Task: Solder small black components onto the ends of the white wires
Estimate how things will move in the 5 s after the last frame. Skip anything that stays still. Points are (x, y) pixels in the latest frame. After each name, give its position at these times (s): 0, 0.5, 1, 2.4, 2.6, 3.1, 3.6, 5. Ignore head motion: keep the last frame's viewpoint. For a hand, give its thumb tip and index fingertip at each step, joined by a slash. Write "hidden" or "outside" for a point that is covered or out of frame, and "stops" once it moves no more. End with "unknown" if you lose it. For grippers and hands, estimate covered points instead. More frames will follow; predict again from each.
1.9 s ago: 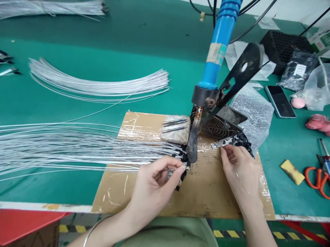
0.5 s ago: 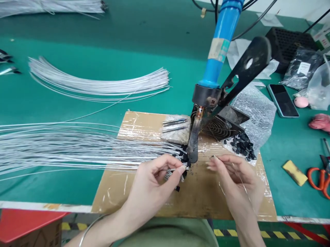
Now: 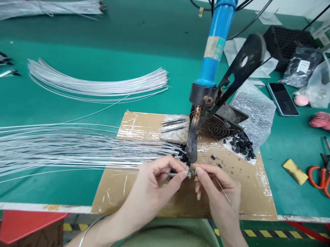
thin silver solder wire: (225, 195) (223, 197) (219, 200) hidden hidden (212, 192) (213, 193) (212, 198)
small bunch of white wires: (116, 168) (117, 168) (117, 168) (115, 163) (114, 163) (114, 162) (113, 160) (109, 160)
small black component: (193, 173) (191, 174) (194, 171) (191, 162) (190, 161) (190, 157) stops
left hand: (184, 171)/(184, 179) (187, 171)/(187, 179) (189, 169)/(188, 178) (185, 161)/(184, 168) (183, 160)/(183, 167) (183, 157)/(181, 165) (182, 154)/(182, 159) (181, 155)/(181, 162)
right hand: (197, 168)/(193, 168) (193, 169)/(188, 168) (196, 177)/(191, 166) (211, 173)/(199, 153) (214, 171)/(214, 147) (200, 171)/(200, 181) (198, 169)/(200, 183) (197, 172)/(197, 182)

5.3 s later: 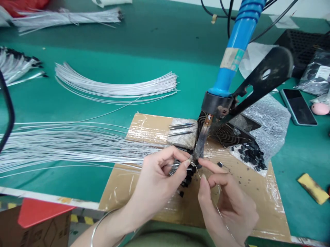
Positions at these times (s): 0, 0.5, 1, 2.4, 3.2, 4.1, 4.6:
right hand: (202, 180)/(203, 191) (202, 179)/(202, 191) (204, 178)/(203, 190) (201, 177)/(202, 188) (200, 177)/(201, 186) (201, 175)/(201, 183) (201, 173)/(202, 182)

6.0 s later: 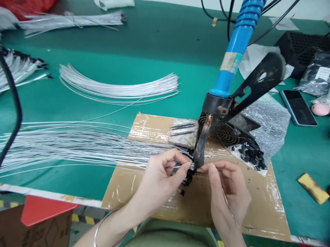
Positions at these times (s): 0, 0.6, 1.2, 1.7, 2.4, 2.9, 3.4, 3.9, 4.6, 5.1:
thin silver solder wire: (225, 198) (225, 204) (222, 202) (221, 202) (222, 201) (222, 200) (221, 201) (222, 203) (248, 185) (238, 175)
small black component: (195, 167) (196, 163) (197, 162) (196, 161) (197, 161) (197, 161) (197, 161) (195, 163) hidden hidden
left hand: (190, 163)/(187, 170) (191, 162)/(187, 168) (192, 162)/(188, 168) (193, 161)/(188, 168) (193, 161)/(189, 166) (193, 159)/(188, 164) (192, 159)/(187, 164) (185, 160)/(184, 165) (140, 102)/(136, 100) (145, 96)/(141, 98)
right hand: (210, 165)/(208, 169) (212, 173)/(211, 186) (207, 173)/(208, 186) (207, 173)/(207, 185) (206, 173)/(208, 186) (206, 173)/(207, 184) (206, 173)/(206, 184) (207, 174)/(207, 187) (239, 176)/(240, 185) (235, 175)/(236, 182)

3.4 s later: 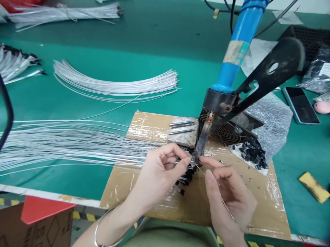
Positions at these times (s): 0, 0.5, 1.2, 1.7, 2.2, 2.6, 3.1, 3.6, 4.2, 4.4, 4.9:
thin silver solder wire: (223, 202) (224, 204) (249, 185) (239, 175) (264, 209) (208, 199) (207, 207) (214, 202) (218, 200) stops
small bunch of white wires: hidden hidden hidden (114, 95) (73, 106) (98, 161) (103, 160) (112, 171) (116, 173) stops
left hand: (193, 159)/(187, 164) (185, 159)/(184, 165) (139, 100)/(134, 98) (143, 93)/(139, 95) (127, 109)/(120, 114) (149, 176)/(140, 182) (176, 184)/(182, 185) (190, 182)/(187, 191) (193, 181)/(190, 188) (192, 178)/(188, 188) (187, 178)/(186, 188)
right hand: (207, 173)/(207, 184) (208, 174)/(208, 188) (240, 176)/(241, 184) (236, 175)/(237, 182) (254, 177)/(247, 179) (197, 190)/(189, 198) (190, 186)/(191, 201) (194, 181)/(196, 196) (199, 181)/(193, 179) (198, 183)/(191, 179) (196, 184)/(191, 184)

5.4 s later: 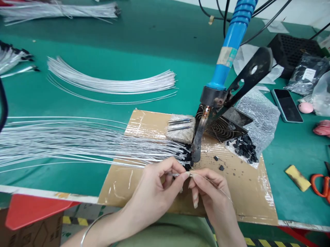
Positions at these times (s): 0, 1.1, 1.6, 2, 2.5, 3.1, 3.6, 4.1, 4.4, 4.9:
thin silver solder wire: (215, 185) (218, 188) (215, 187) (215, 186) (218, 183) (218, 189) (241, 204) (245, 197) (227, 187) (223, 190)
small bunch of white wires: (116, 163) (118, 167) (118, 168) (119, 167) (119, 163) (121, 165) (121, 166) (121, 164) (121, 163) (123, 161)
small black component: (221, 167) (221, 167) (221, 167) (221, 167) (221, 167) (221, 167) (222, 167) (219, 168) (197, 169) (193, 168)
left hand: (186, 171)/(184, 182) (187, 169)/(187, 180) (187, 168)/(185, 177) (187, 168)/(187, 179) (185, 171)/(186, 181) (186, 168)/(187, 177) (183, 167)/(186, 171) (183, 166)/(185, 172) (184, 167)/(186, 173) (188, 166)/(188, 175)
right hand: (194, 174)/(188, 177) (197, 172)/(191, 176) (194, 172)/(191, 171) (194, 171)/(190, 173) (196, 172)/(192, 178) (196, 171)/(191, 173) (221, 165)/(225, 168) (220, 168)/(219, 165) (199, 166)/(196, 165) (195, 168)/(192, 166)

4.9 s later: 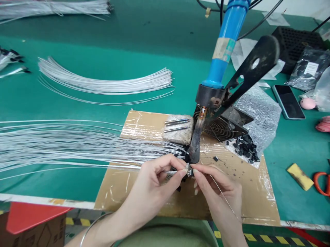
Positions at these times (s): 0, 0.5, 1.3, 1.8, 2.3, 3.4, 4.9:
thin silver solder wire: (223, 195) (224, 204) (217, 194) (219, 192) (219, 192) (217, 193) (214, 192)
small bunch of white wires: (116, 167) (116, 164) (115, 157) (115, 156) (113, 156) (111, 157) (110, 158)
small black component: (191, 172) (193, 170) (191, 157) stops
left hand: (186, 170)/(186, 178) (187, 167)/(188, 176) (185, 156)/(185, 162) (184, 154)/(185, 160) (184, 154)/(185, 160) (184, 154)/(185, 161) (185, 157)/(186, 164)
right hand: (193, 171)/(190, 169) (207, 168)/(192, 161) (202, 169)/(203, 180) (203, 167)/(205, 179) (204, 167)/(205, 179) (202, 168)/(202, 180) (200, 169)/(200, 178)

